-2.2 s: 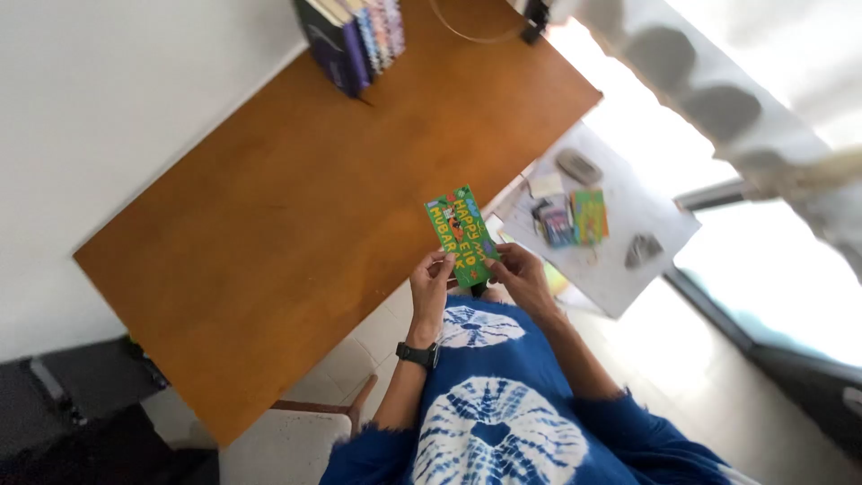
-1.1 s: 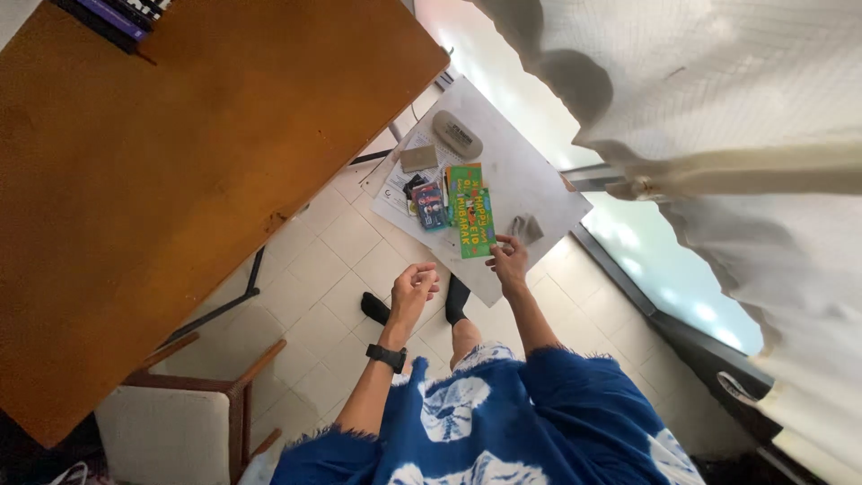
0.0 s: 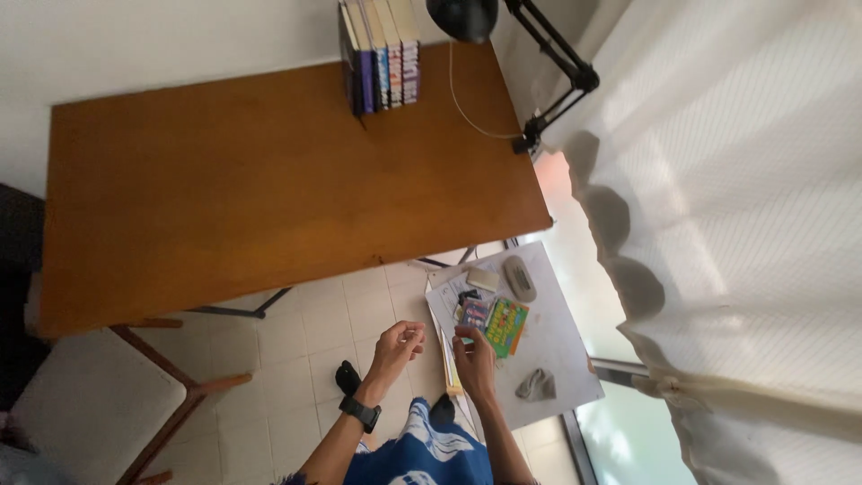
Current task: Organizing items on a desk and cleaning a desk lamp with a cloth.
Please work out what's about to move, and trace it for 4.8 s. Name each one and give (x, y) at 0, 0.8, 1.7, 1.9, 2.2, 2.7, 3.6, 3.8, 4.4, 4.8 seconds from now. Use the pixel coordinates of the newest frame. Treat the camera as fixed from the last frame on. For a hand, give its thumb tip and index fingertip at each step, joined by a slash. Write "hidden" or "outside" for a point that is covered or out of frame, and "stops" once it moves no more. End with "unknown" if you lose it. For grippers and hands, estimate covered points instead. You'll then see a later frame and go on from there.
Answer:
dark blue bank passbook: hidden (320, 87) (320, 87) (320, 87) (331, 103) (329, 123) (346, 301) (366, 329) (471, 359) (499, 326)
left hand: (419, 331)/(423, 328) (261, 258)/(272, 257) (303, 92)/(312, 106) (308, 91)/(315, 101) (310, 100)/(322, 111) (319, 129)/(323, 132) (309, 312)/(315, 310) (329, 340)/(334, 335) (439, 381)/(442, 368) (463, 376)/(465, 370)
right hand: (457, 339)/(458, 330) (299, 264)/(302, 248) (342, 138)/(345, 131) (340, 136)/(345, 129) (338, 138)/(348, 135) (338, 142)/(345, 148) (342, 341)/(352, 334) (358, 371)/(367, 364) (478, 398)/(482, 390) (512, 350)/(511, 346)

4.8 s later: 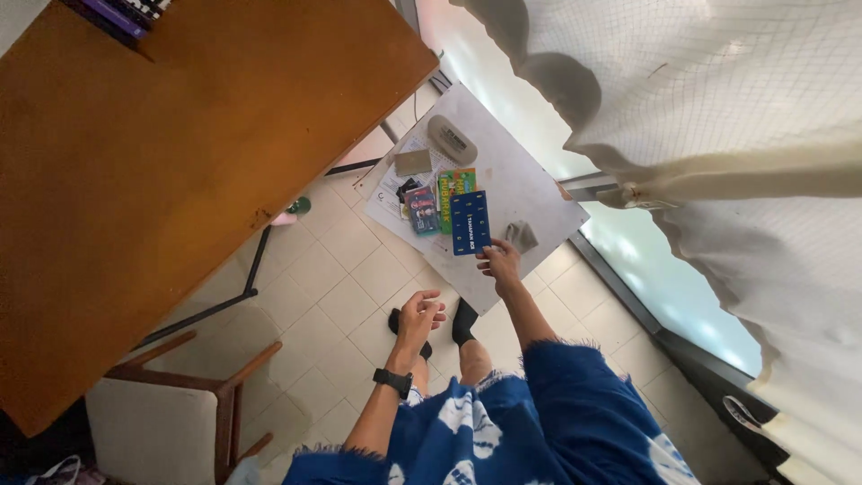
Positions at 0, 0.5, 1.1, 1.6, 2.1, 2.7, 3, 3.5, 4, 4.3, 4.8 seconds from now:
gray cleaning cloth: (520, 236) (520, 236) (520, 236) (527, 241) (528, 256) (445, 305) (381, 334) (292, 377) (226, 397) (228, 366) (194, 298)
left hand: (436, 303)/(439, 293) (440, 303)/(443, 293) (506, 269)/(507, 264) (521, 247)/(516, 243) (534, 251)/(541, 255) (414, 348)/(422, 336) (354, 381)/(364, 367) (236, 422)/(250, 433) (157, 445)/(176, 428) (126, 401)/(146, 398) (149, 313)/(144, 285)
right hand: (486, 246)/(485, 241) (484, 251)/(489, 235) (537, 263)/(542, 261) (532, 250)/(534, 249) (550, 268)/(554, 266) (470, 349)/(474, 347) (367, 385)/(389, 364) (261, 405)/(276, 399) (193, 422)/(203, 434) (188, 366)/(204, 379) (158, 332)/(152, 300)

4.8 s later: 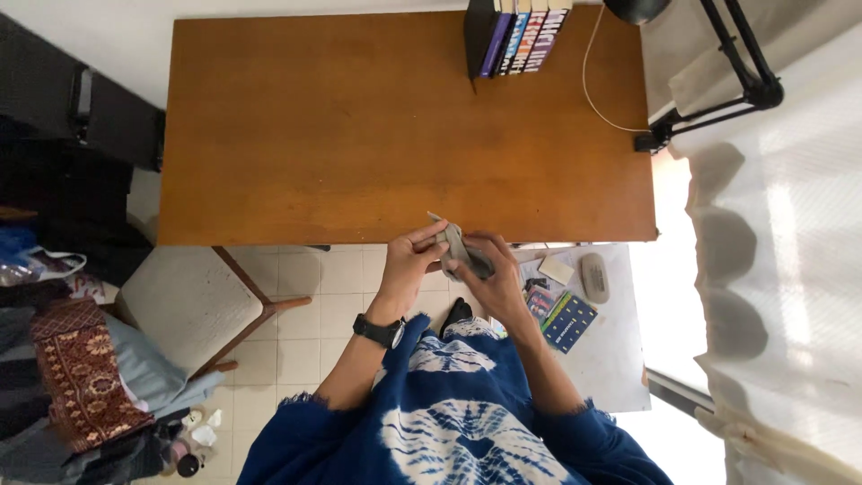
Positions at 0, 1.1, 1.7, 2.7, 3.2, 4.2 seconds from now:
gray cleaning cloth: (458, 251) (391, 193) (393, 178) stops
black notebook: (478, 36) (478, 36) (478, 36) (478, 36) (490, 33) (462, 98)
left hand: (444, 244)/(447, 222) (378, 193)/(385, 172) (377, 214)/(384, 190) (473, 71)/(467, 72) (507, 18)/(490, 24) (444, 77)/(433, 62)
right hand: (455, 264)/(464, 241) (408, 200)/(407, 196) (402, 209)/(402, 185) (486, 92)/(499, 63) (498, 62)/(509, 25) (483, 84)/(495, 98)

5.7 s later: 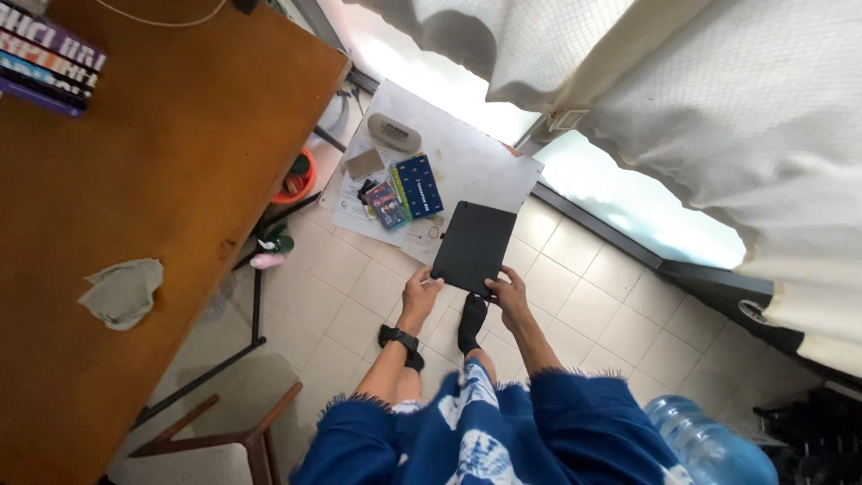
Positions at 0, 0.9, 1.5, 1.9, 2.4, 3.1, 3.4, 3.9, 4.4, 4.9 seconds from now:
black notebook: (474, 248) (479, 216) (454, 227) stops
thick purple paperback book: (38, 98) (38, 98) (38, 98) (38, 98) (38, 98) (16, 83) outside (20, 110) (19, 173) (213, 283)
left hand: (442, 280)/(431, 266) (450, 281)/(440, 267) (371, 311)/(367, 295) (195, 335)/(207, 320) (72, 239)/(96, 227) outside/(25, 98) outside/(5, 99) outside/(11, 118) outside (145, 300)/(184, 319)
right hand: (487, 279)/(495, 265) (479, 254)/(491, 247) (402, 288)/(401, 273) (221, 312)/(216, 299) (108, 227)/(96, 209) (53, 125)/(7, 86) (38, 126)/(16, 86) (67, 132)/(59, 112) (5, 178)/(35, 174) (232, 268)/(256, 274)

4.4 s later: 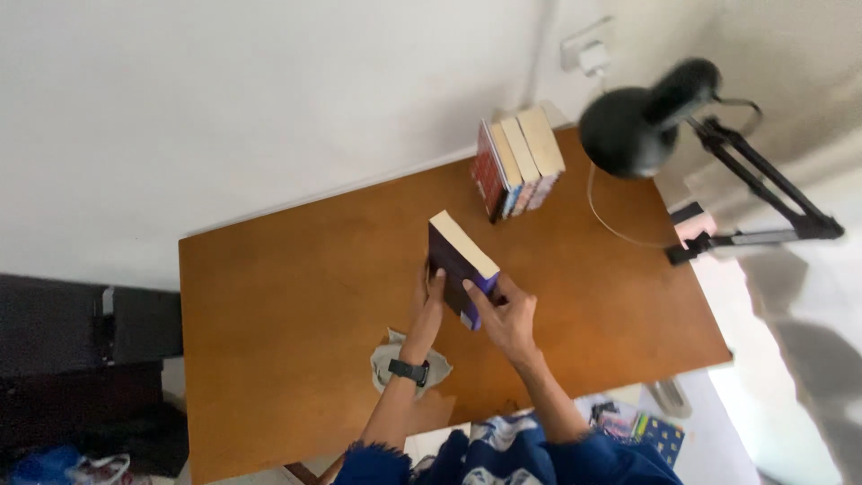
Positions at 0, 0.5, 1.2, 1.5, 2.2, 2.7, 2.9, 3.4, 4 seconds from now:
thick purple paperback book: (462, 267) (511, 436) outside outside (689, 481) outside stops
left hand: (439, 269)/(429, 251) (473, 430)/(470, 451) outside outside outside outside outside (437, 421)/(443, 402) (485, 220)/(477, 210)
right hand: (472, 285)/(485, 289) (552, 459)/(550, 462) outside outside outside outside outside (495, 455)/(494, 438) (514, 260)/(514, 241)

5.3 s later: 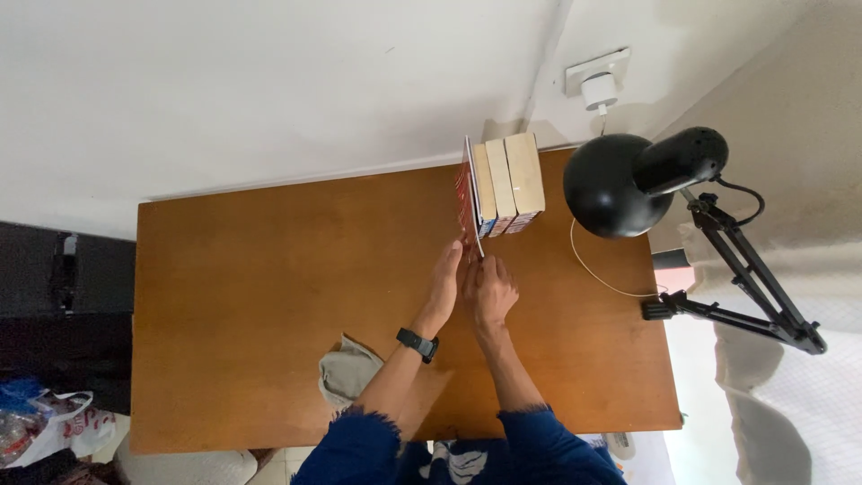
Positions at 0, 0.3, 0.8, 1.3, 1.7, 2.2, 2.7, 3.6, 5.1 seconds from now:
red plaid notebook: (470, 209) (460, 250) (445, 441) outside outside outside outside outside hidden
left hand: (454, 246)/(461, 233) (448, 269)/(457, 253) (405, 411)/(424, 382) outside outside outside outside outside (469, 253)/(465, 229)
right hand: (481, 259)/(482, 270) (473, 293)/(476, 305) outside/(465, 460) outside outside outside outside outside (497, 347)/(496, 330)

